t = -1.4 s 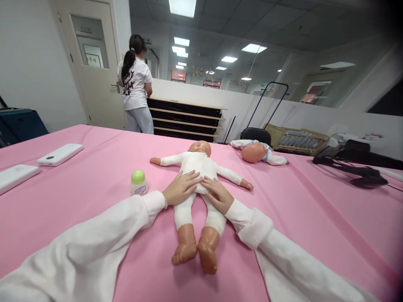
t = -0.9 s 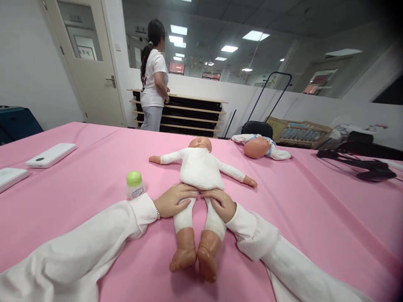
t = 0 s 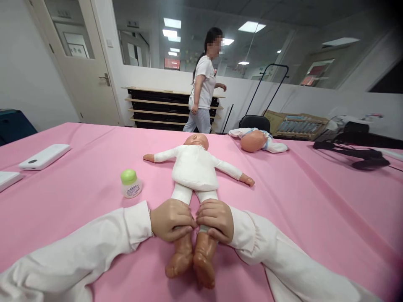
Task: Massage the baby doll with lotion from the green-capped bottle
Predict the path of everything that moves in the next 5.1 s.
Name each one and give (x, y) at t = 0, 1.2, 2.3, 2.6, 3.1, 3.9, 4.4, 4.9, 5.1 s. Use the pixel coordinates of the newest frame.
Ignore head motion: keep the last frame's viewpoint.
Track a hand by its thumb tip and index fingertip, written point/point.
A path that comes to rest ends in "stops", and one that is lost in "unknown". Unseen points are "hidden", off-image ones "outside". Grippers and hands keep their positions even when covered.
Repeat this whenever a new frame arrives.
left hand: (192, 228)/(198, 231) (187, 205)/(195, 206) (191, 199)/(197, 204) (193, 205)/(198, 213) (177, 194)/(183, 202) (196, 168)/(200, 165) (194, 172)/(198, 165) (194, 173)/(194, 174) (194, 172)/(194, 172)
right hand: (209, 232)/(195, 226) (206, 209)/(196, 206) (208, 219)/(194, 212) (208, 229)/(195, 225) (225, 201)/(208, 207) (201, 168)/(198, 163) (201, 174)/(201, 168) (198, 175)/(197, 175) (198, 174)/(197, 174)

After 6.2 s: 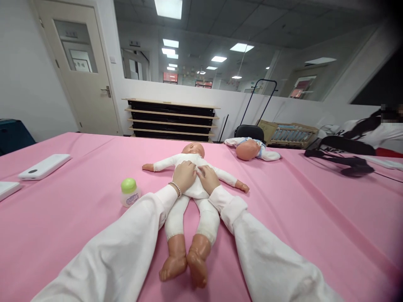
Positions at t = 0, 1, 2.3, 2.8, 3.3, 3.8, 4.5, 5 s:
left hand: (195, 169)/(196, 168) (191, 172)/(192, 171) (194, 181)/(193, 180) (192, 180)/(193, 177) (189, 174)/(190, 170) (190, 173)/(190, 176) (189, 171)/(192, 167) (177, 169)/(177, 162)
right hand: (198, 171)/(197, 167) (196, 172)/(193, 169) (197, 178)/(198, 183) (196, 179)/(195, 176) (196, 174)/(195, 171) (193, 175)/(193, 175) (195, 170)/(197, 162) (195, 169)/(198, 160)

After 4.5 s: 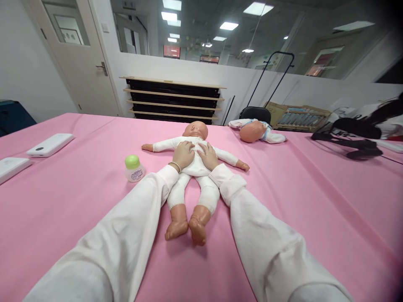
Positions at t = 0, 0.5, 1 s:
left hand: (192, 151)/(195, 147) (180, 149)/(179, 143) (185, 153)/(182, 147)
right hand: (198, 150)/(200, 143) (198, 149)/(201, 141) (199, 116)/(207, 115)

